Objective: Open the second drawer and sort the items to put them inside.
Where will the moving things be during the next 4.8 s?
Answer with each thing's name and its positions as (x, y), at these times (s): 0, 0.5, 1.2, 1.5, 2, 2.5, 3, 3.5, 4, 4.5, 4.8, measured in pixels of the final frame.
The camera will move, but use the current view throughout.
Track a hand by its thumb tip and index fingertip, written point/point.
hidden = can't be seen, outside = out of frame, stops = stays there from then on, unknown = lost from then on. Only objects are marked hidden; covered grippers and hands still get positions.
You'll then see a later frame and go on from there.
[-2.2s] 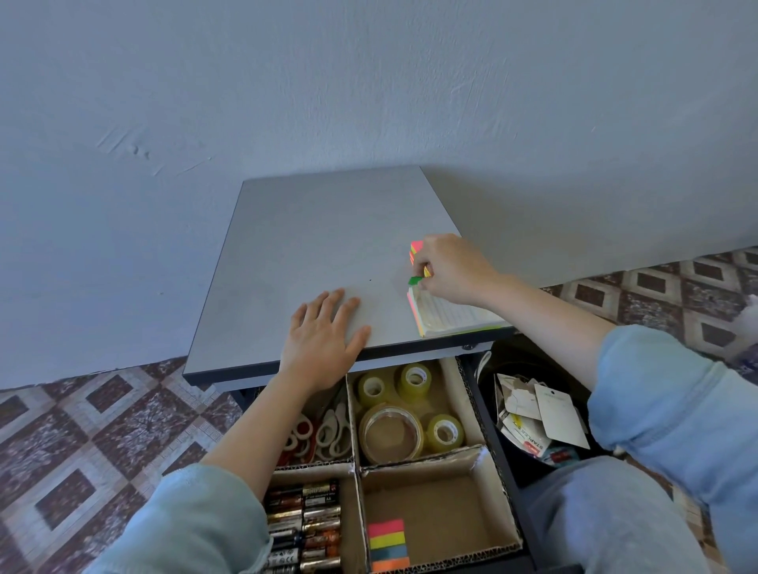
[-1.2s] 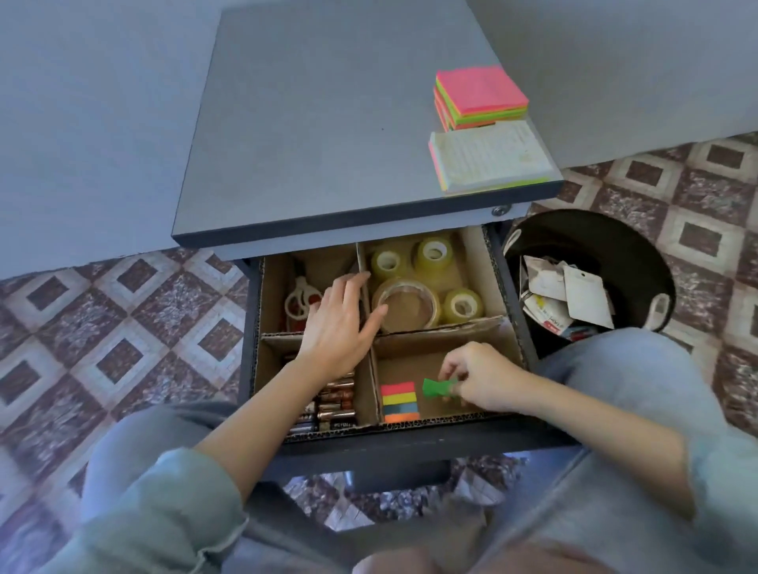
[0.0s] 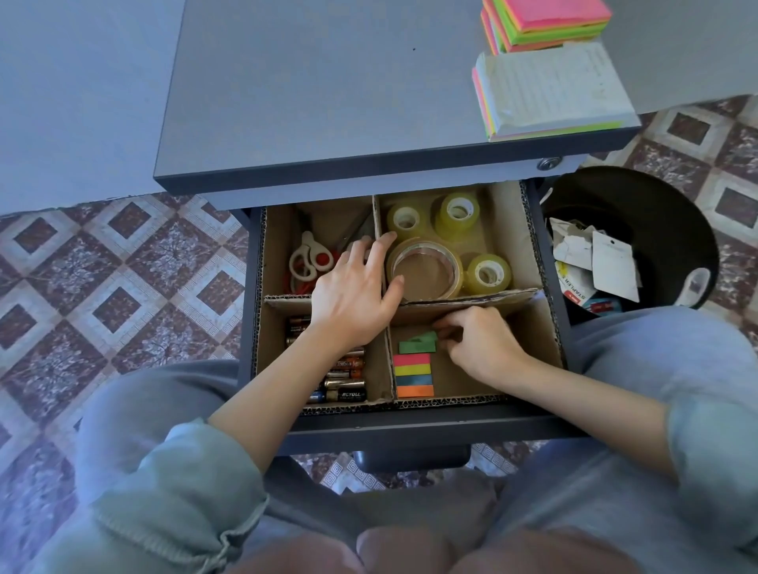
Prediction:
right hand: (445, 336)/(430, 317) (446, 350)/(427, 338) (438, 339)/(428, 334) (436, 340)/(418, 333) (424, 352)/(394, 336) (440, 335)/(427, 341) (450, 345)/(439, 359) (441, 361)/(433, 373) (441, 352)/(433, 365) (437, 375)/(399, 381) (437, 378)/(401, 386)

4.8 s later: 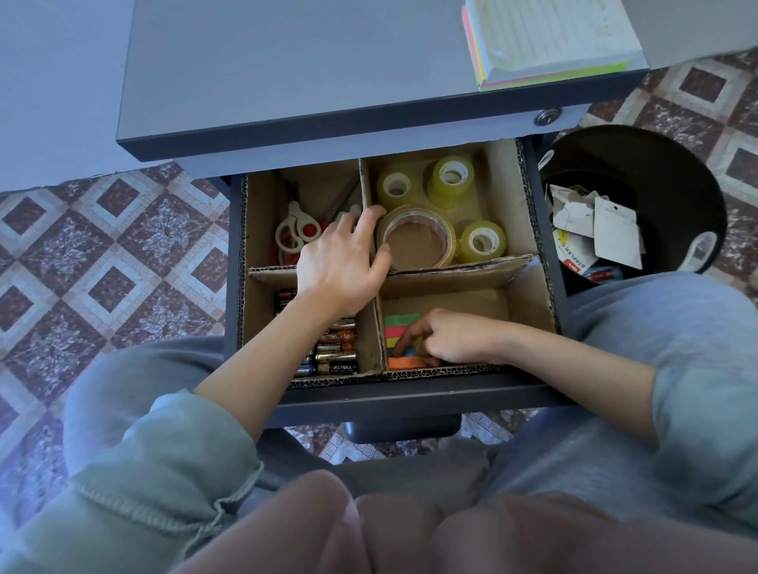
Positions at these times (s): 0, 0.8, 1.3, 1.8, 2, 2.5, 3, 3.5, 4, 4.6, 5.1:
white lined notepad: (553, 30) (553, 30) (553, 30) (562, 17) (550, 13) (381, 90) (383, 99) (384, 102) (383, 103) (382, 104) (388, 160)
left hand: (386, 239)/(377, 204) (402, 247)/(385, 200) (460, 139)/(447, 89) (541, 81)/outside (528, 70)/outside (381, 150)/(332, 47) (383, 156)/(350, 17) (385, 157)/(354, 3) (383, 160)/(347, 19) (380, 159)/(345, 26) (385, 213)/(371, 99)
right hand: (429, 349)/(393, 358) (421, 306)/(422, 315) (568, 137)/(576, 150) (664, 71)/(677, 82) (674, 68)/(676, 80) (562, 99)/(561, 5) (559, 89)/outside (547, 127)/outside (501, 104)/outside (512, 86)/outside (537, 135)/(548, 137)

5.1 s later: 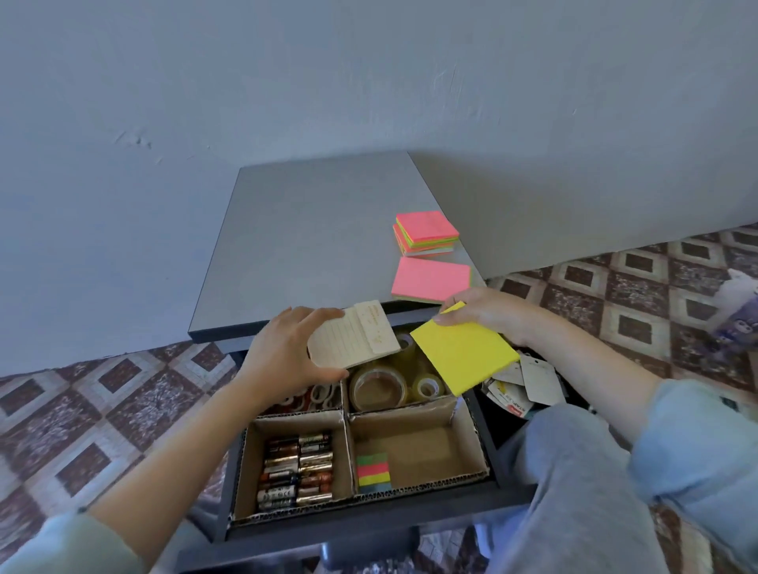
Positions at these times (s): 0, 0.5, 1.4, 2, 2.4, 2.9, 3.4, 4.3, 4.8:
white lined notepad: (352, 337) (422, 448) (429, 461) (394, 466) (394, 466) (394, 466) (394, 466) hidden hidden
yellow rectangular sticky note pad: (464, 349) (480, 373) (479, 385) (437, 433) (419, 451) (419, 457) (419, 457) (416, 462) (417, 463)
left hand: (351, 367)/(342, 307) (418, 474)/(426, 440) (430, 464)/(434, 464) (357, 390)/(355, 362) (359, 401)/(350, 365) stops
right hand: (433, 321)/(439, 322) (497, 348)/(494, 346) (497, 381)/(487, 375) (475, 426)/(484, 427) (457, 437)/(458, 444) (441, 435)/(432, 441) (442, 430)/(432, 436) (408, 435)/(365, 426) (404, 439)/(380, 438)

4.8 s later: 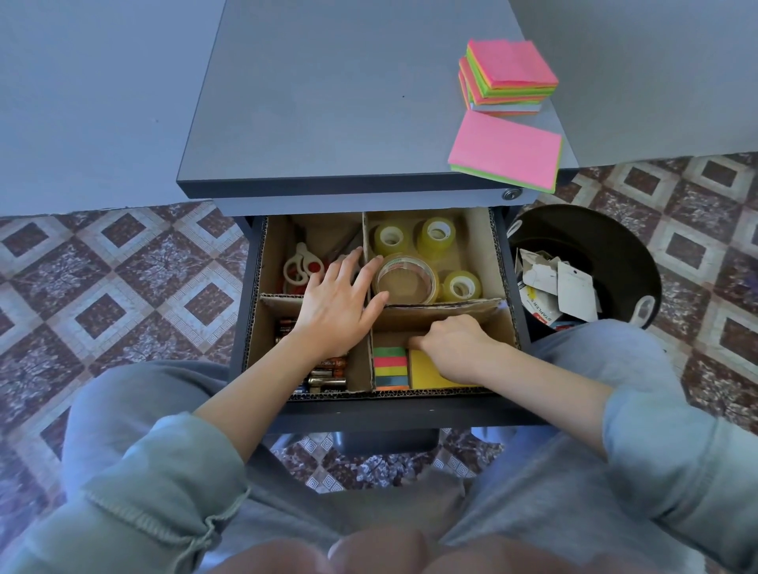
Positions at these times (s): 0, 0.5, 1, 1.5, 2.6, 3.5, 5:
yellow rectangular sticky note pad: (445, 365) (471, 369) (471, 369) (471, 369) (471, 369) (471, 369) hidden
light pink rectangular sticky note pad: (506, 151) (506, 151) (513, 152) (510, 146) (423, 210) (453, 356) (459, 362)
peach rectangular sticky note pad: hidden hidden hidden hidden (496, 162) (504, 267) (502, 257)
left hand: (386, 290)/(378, 252) (383, 274)/(374, 242) (519, 180)/(537, 84) (511, 181)/(554, 74) (440, 250)/(438, 164) (458, 376)/(463, 337) (399, 348)/(424, 348)
right hand: (430, 336)/(402, 330) (444, 330)/(424, 322) (549, 234)/(552, 248) (601, 224)/(598, 237) (486, 205)/(516, 148) (498, 291)/(496, 280) (499, 278)/(495, 273)

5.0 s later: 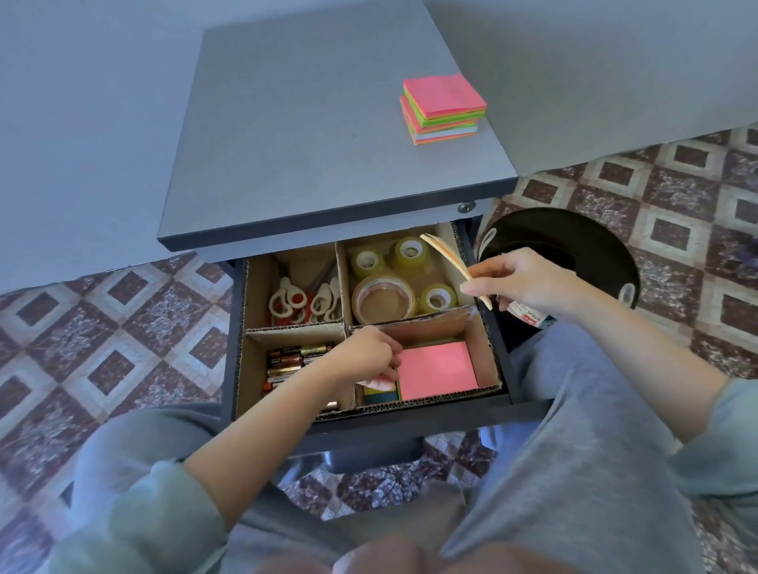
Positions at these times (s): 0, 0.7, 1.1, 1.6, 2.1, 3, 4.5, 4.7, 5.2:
peach rectangular sticky note pad: (457, 266) (461, 286) (460, 285) (459, 355) (432, 365) (428, 372) (456, 350) stops
hot pink square sticky note pad: (444, 95) (444, 95) (444, 95) (444, 95) (444, 95) (444, 95) (444, 95) (451, 94) (394, 99)
left hand: (382, 364)/(403, 362) (391, 363)/(408, 369) (383, 366)/(408, 356) (390, 358)/(402, 359) (348, 316)/(337, 283) (348, 316)/(337, 284) (457, 88)/(440, 52) (453, 119)/(454, 59) (397, 132)/(386, 59)
right hand: (456, 286)/(456, 282) (460, 307)/(451, 298) (464, 311)/(451, 298) (463, 373)/(446, 342) (438, 384)/(408, 348) (435, 357)/(387, 360) (491, 166)/(484, 182) (514, 185)/(515, 199) (495, 141)/(491, 142)

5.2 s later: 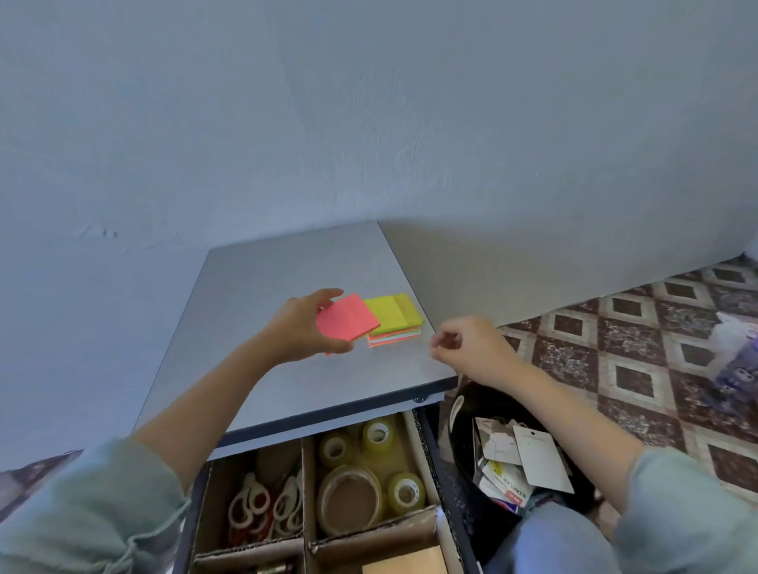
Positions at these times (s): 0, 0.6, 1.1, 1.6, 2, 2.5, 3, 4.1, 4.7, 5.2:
hot pink square sticky note pad: (347, 318) (308, 380) (305, 381) outside outside outside outside hidden hidden hidden
yellow square sticky note pad: (392, 312) (388, 312) (380, 298) (429, 475) (417, 498) (423, 493) (409, 506) outside outside outside
left hand: (350, 345)/(341, 289) (319, 405)/(294, 345) (316, 403)/(295, 346) outside/(399, 562) outside/(408, 559) outside/(433, 562) outside (312, 519)/(318, 510) (309, 507)/(317, 499) (345, 359)/(348, 358)
right hand: (430, 350)/(428, 350) (393, 333)/(384, 295) (371, 320)/(387, 299) (420, 478)/(416, 461) (405, 502)/(399, 484) (414, 497)/(407, 477) (395, 514)/(395, 487) outside (406, 570)/(385, 571) (407, 414)/(404, 422)

